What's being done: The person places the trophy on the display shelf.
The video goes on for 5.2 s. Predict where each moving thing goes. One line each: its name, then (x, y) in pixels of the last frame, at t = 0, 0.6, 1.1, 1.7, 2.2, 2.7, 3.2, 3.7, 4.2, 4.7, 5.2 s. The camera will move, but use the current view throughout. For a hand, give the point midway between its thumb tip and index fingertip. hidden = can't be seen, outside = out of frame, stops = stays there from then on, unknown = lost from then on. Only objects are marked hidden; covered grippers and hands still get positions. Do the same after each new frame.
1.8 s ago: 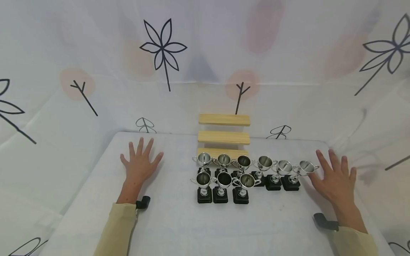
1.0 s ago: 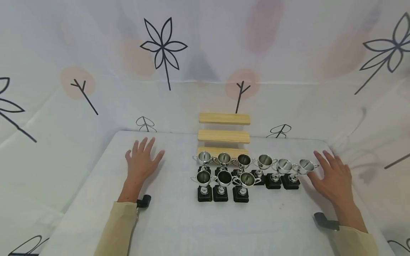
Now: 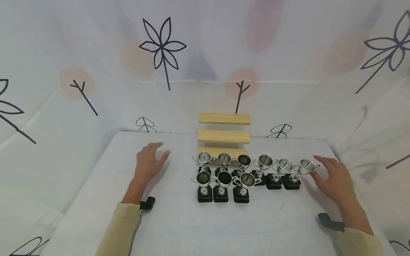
small silver trophy with black base: (300, 174) (300, 174) (300, 174) (300, 174) (299, 173) (300, 174) (303, 173) (307, 167) (305, 148) (296, 128) (282, 116)
left hand: (170, 148) (183, 150) (199, 148) (203, 152) stops
right hand: (321, 164) (317, 166) (316, 169) (309, 175) (304, 175) (303, 176) (308, 174) (311, 169) (310, 150) (300, 129) (286, 118)

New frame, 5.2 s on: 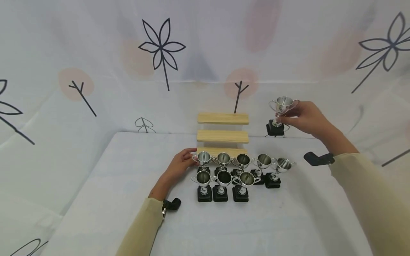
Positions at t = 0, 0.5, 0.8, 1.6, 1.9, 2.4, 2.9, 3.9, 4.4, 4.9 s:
small silver trophy with black base: (280, 115) (261, 107) (251, 105) (223, 104) (218, 104) (211, 103) (208, 103) stops
right hand: (284, 118) (266, 110) (257, 108) (228, 107) (223, 105) (216, 105) (213, 104) (221, 105) (236, 107) (251, 117)

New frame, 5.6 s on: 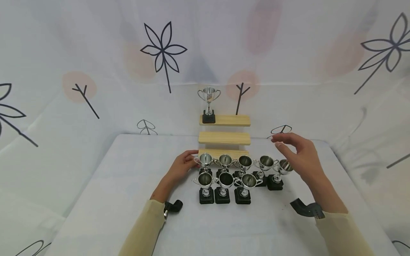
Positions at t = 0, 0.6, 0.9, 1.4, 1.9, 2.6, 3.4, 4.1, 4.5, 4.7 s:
small silver trophy with black base: (280, 174) (280, 174) (280, 174) (280, 174) (281, 171) (281, 172) (286, 169) (291, 160) (290, 148) (289, 141)
right hand: (280, 141) (294, 156) (294, 161) (288, 169) (285, 174) (284, 176) (291, 171) (297, 162) (295, 150) (293, 145)

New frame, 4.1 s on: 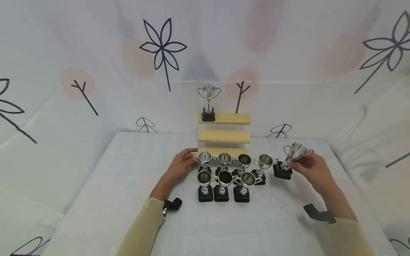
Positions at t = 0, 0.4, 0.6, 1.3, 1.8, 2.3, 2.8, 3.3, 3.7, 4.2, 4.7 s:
small silver trophy with black base: (290, 160) (289, 148) (288, 142) (272, 120) (257, 112) (247, 108) (237, 106) (232, 104) (229, 103) stops
right hand: (296, 161) (295, 149) (293, 144) (277, 121) (262, 114) (252, 110) (243, 107) (238, 105) stops

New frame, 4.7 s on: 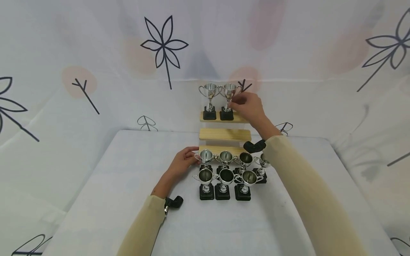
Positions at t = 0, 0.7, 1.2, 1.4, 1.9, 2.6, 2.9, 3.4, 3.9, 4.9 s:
small silver trophy with black base: (263, 168) (263, 168) (263, 168) (263, 168) (263, 168) (263, 168) (263, 168) (263, 168) (265, 166) (272, 155)
right hand: (236, 103) (260, 109) (281, 131) (282, 139) (278, 156) (268, 168) (269, 168) (268, 169) (270, 166) (277, 155)

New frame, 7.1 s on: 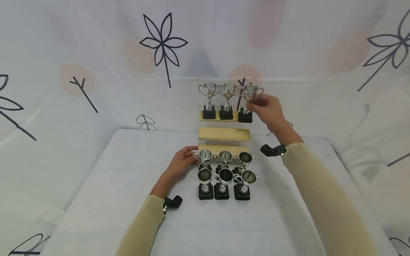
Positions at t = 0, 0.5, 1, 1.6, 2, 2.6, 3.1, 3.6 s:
right hand: (254, 103) (252, 102) (253, 102) (264, 101) (269, 111) (268, 136) (259, 156) (251, 163)

